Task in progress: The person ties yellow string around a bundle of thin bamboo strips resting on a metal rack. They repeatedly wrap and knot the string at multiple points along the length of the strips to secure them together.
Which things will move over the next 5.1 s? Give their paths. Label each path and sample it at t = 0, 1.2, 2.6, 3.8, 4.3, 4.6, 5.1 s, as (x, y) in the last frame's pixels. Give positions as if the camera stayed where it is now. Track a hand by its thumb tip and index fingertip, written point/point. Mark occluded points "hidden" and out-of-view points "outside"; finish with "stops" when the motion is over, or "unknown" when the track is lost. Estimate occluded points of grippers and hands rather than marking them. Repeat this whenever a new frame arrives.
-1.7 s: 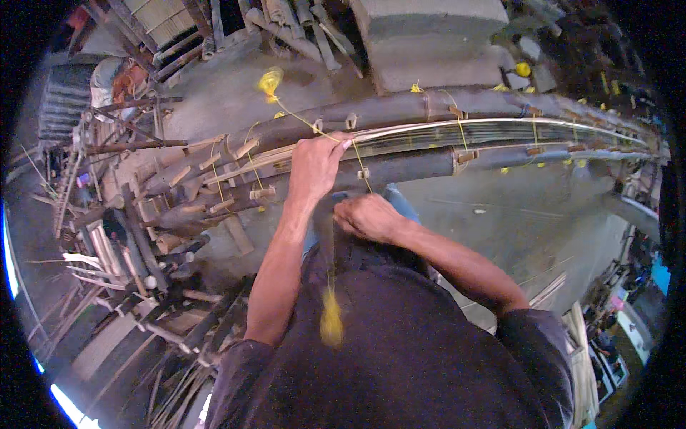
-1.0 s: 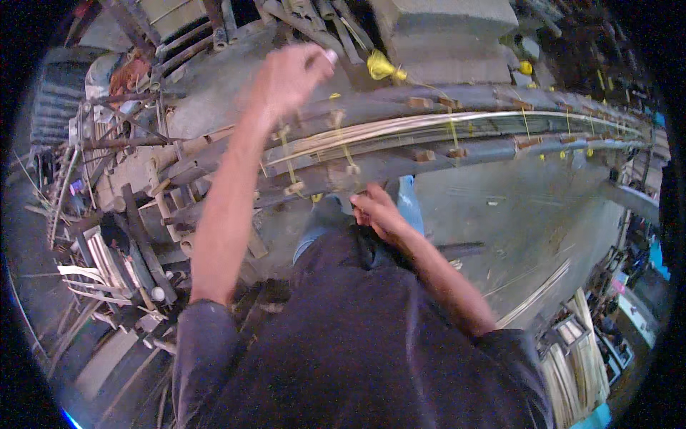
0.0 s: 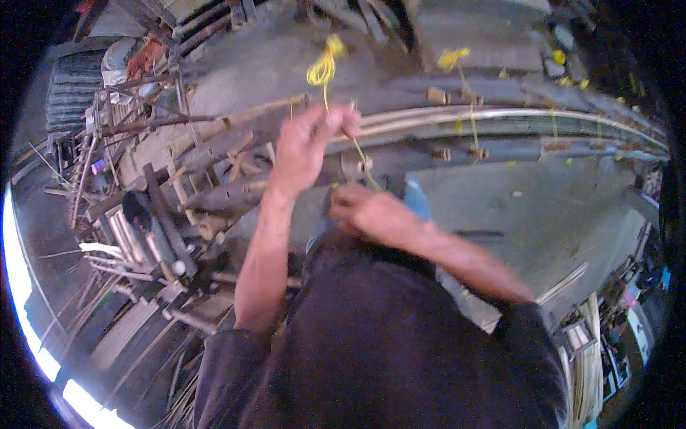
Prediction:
long thin bamboo strip: hidden hidden hidden (495, 183) (502, 200) (578, 231) (628, 202)
left hand: (342, 113)/(352, 118) (273, 170)/(274, 155) (282, 47)/(276, 67) (571, 147)/(570, 127) (555, 142)/(563, 129) (549, 154)/(563, 143) (529, 179)/(520, 174)
right hand: (344, 223)/(338, 216) (385, 246)/(383, 239) (285, 238)/(292, 236) (461, 192)/(456, 193) (448, 203)/(446, 206) (502, 240)/(497, 237) (470, 197)/(478, 187)

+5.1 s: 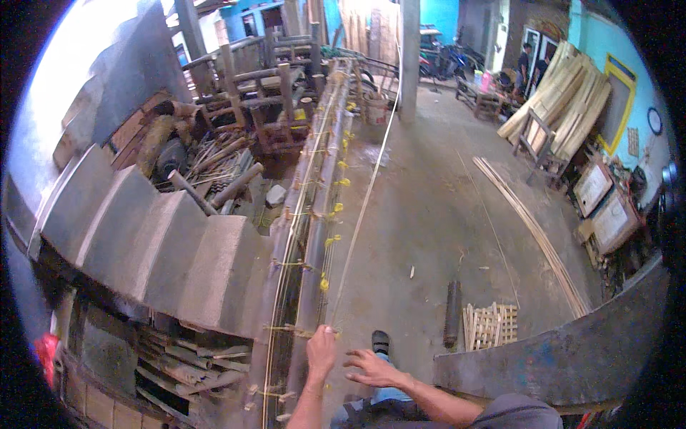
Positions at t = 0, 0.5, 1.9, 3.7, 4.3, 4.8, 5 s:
long thin bamboo strip: (370, 188) (308, 207) (322, 147) (337, 86) (336, 103) (332, 108) (333, 114)
left hand: (335, 329)/(336, 331) (274, 376)/(277, 380) (381, 212)/(381, 216) (341, 78)/(343, 85) (340, 85)/(342, 92) (338, 93)/(338, 98) (340, 94)/(338, 96)
right hand: (351, 372)/(350, 361) (363, 376)/(361, 368) (380, 188)/(381, 191) (344, 52)/(348, 54) (335, 76)/(339, 78) (341, 79)/(339, 84) (379, 108)/(377, 112)

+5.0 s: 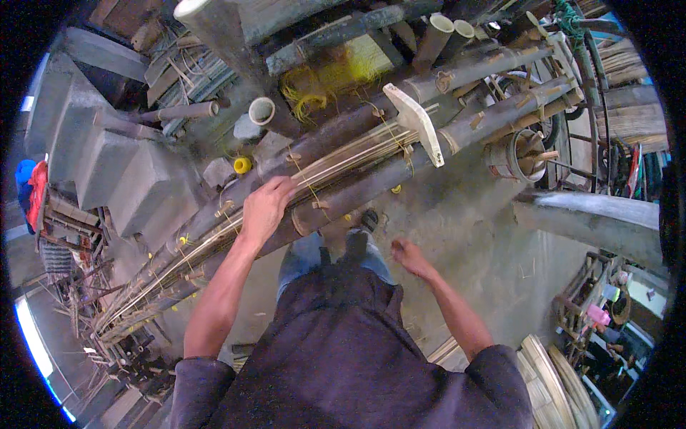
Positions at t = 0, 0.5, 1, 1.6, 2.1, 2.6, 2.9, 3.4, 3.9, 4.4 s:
long thin bamboo strip: (220, 231) (230, 239) (223, 245) (258, 225) (266, 219) (264, 215) (226, 249) stops
yellow string bundle: (347, 218) (378, 238) (312, 85) (334, 249) (334, 249) (334, 249) (334, 249) hidden hidden hidden
yellow string bundle: (397, 190) hidden hidden hidden (557, 180) (371, 68) (365, 249) (389, 222) (411, 196) (411, 196)
yellow string bundle: hidden hidden hidden (339, 107) (339, 107) (317, 81) (304, 65) hidden hidden hidden
yellow string bundle: hidden hidden hidden hidden hidden hidden hidden hidden (224, 363) (249, 352)
left hand: (292, 192)/(292, 184) (314, 191)/(309, 188) (310, 193)/(306, 194) (289, 129)/(283, 130) (393, 160)/(384, 159) (389, 153)/(383, 157) (364, 67)/(368, 83) (273, 113)/(266, 109) (245, 230)/(241, 225) (242, 229)/(242, 228)
right hand: (388, 255)/(390, 243) (341, 208)/(342, 203) (281, 171)/(296, 180) (382, 246)/(383, 224) (443, 135)/(447, 137) (364, 112)/(355, 101) (385, 225)/(378, 220) (379, 287)/(364, 257) (158, 242)/(169, 234) (255, 284)/(260, 281)

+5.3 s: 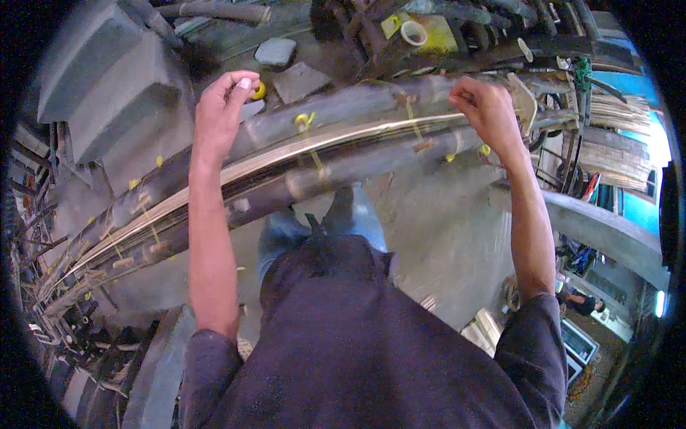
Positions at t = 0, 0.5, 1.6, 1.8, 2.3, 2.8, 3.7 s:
yellow string bundle: hidden (321, 139) (337, 219) hidden hidden hidden hidden
yellow string bundle: hidden hidden hidden hidden (184, 223) (212, 271) (233, 246)
left hand: (247, 79)/(254, 77) (304, 154)/(299, 145) (275, 73)/(269, 83) (186, 79)/(191, 74) (213, 193)/(210, 187) (207, 193)/(206, 191) (175, 172)/(174, 162)
right hand: (454, 99)/(457, 96) (292, 147)/(303, 139) (318, 148)/(310, 141) (351, 197)/(345, 189) (139, 203)/(142, 184) (219, 269)/(226, 266) (228, 322)/(225, 304)

